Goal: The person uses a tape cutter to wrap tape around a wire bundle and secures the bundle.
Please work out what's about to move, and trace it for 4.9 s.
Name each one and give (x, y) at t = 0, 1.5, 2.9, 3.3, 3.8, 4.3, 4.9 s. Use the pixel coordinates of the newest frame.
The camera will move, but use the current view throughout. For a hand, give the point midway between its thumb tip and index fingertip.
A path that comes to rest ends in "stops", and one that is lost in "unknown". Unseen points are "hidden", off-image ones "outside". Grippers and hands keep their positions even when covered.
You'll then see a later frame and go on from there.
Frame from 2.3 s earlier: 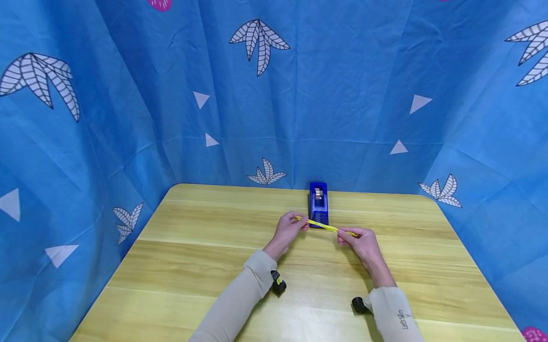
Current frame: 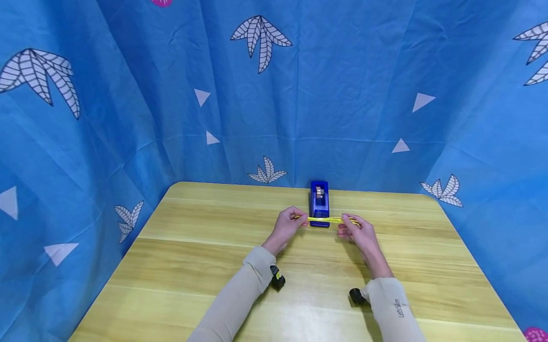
left hand: (308, 216) (322, 214) stops
right hand: (343, 215) (343, 221) (323, 216) stops

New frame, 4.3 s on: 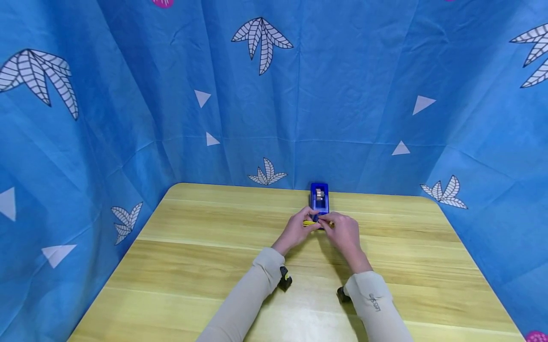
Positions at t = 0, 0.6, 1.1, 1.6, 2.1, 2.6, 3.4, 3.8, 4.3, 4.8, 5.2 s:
left hand: (320, 219) (321, 219) (321, 220) (320, 217) (320, 219) (319, 220) (319, 218) (312, 220) (308, 221) stops

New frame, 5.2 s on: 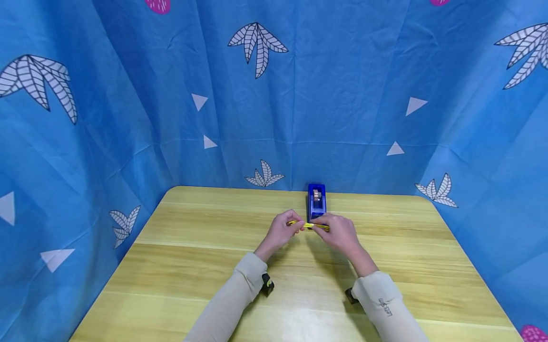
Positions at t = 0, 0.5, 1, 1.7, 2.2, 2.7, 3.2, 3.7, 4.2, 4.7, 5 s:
left hand: (305, 222) (304, 221) (305, 222) (304, 222) (303, 222) (305, 223) (304, 224) (303, 224) (296, 223) (291, 221) (291, 220)
right hand: (313, 224) (313, 227) (312, 229) (312, 228) (310, 227) (311, 227) (310, 229) (312, 229) (321, 230) (324, 226) (324, 223)

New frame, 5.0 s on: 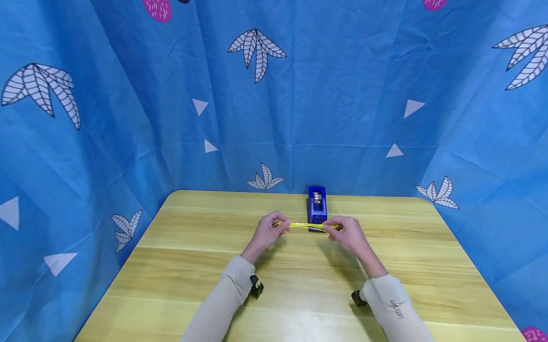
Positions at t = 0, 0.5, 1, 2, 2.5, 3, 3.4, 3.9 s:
yellow wire bundle: (307, 225) (305, 224) (304, 224) (301, 228) (299, 234) (297, 237) stops
left hand: (291, 222) (290, 221) (289, 221) (285, 227) (283, 232) (282, 236) stops
right hand: (324, 226) (322, 224) (322, 223) (318, 228) (316, 234) (314, 237) (314, 238) (315, 241)

